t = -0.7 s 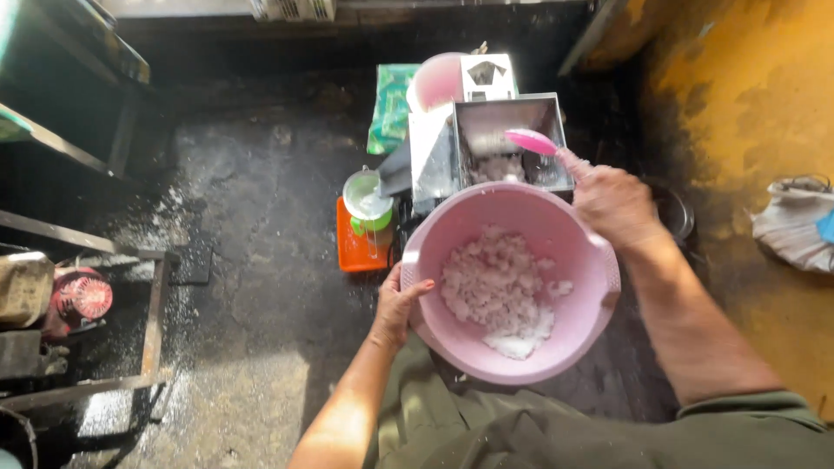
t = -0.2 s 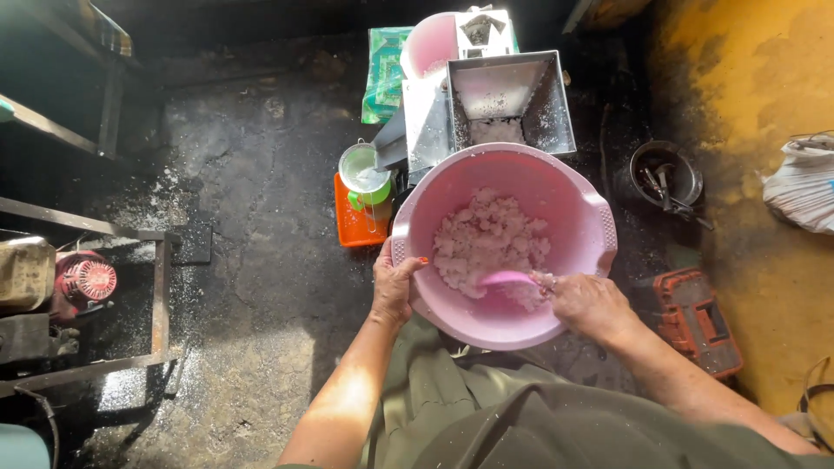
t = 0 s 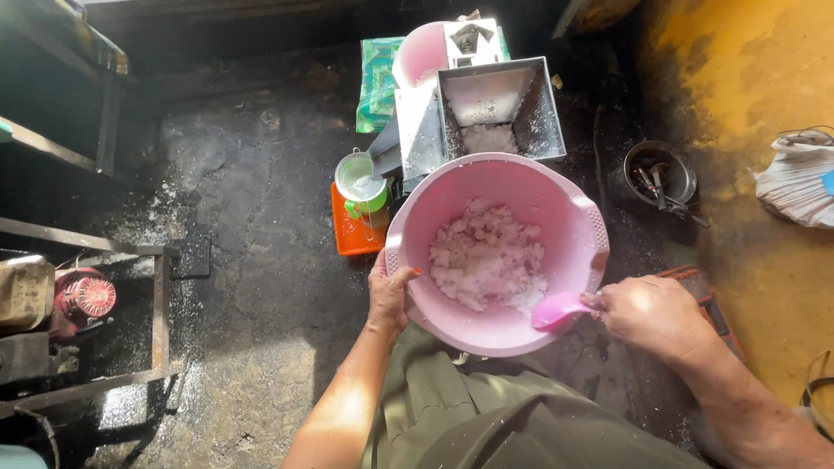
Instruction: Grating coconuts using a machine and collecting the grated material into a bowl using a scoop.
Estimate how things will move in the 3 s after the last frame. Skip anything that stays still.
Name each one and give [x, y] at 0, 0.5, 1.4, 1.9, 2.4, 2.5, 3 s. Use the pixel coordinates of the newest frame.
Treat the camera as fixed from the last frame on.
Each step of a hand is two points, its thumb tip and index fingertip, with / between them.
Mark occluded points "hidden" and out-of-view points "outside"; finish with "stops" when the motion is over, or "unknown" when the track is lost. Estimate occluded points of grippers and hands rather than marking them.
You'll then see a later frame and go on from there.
large pink plastic bowl: [496, 254] [490, 265] [508, 256] [507, 260] [501, 257] [502, 256] [519, 266]
pink plastic scoop: [563, 309] [538, 208] [504, 245] [520, 265] [554, 235] [544, 245] [487, 262]
left hand: [421, 274]/[406, 248] [423, 277]/[406, 252] [436, 286]/[423, 262] [436, 285]/[422, 260] [433, 289]/[419, 263] [432, 289]/[418, 264] [446, 287]/[441, 271]
right hand: [588, 309]/[595, 313] [561, 247]/[567, 256] [548, 250]/[543, 238] [571, 268]/[577, 260] [588, 270]/[584, 270] [576, 274]/[568, 264] [538, 280]/[513, 253]

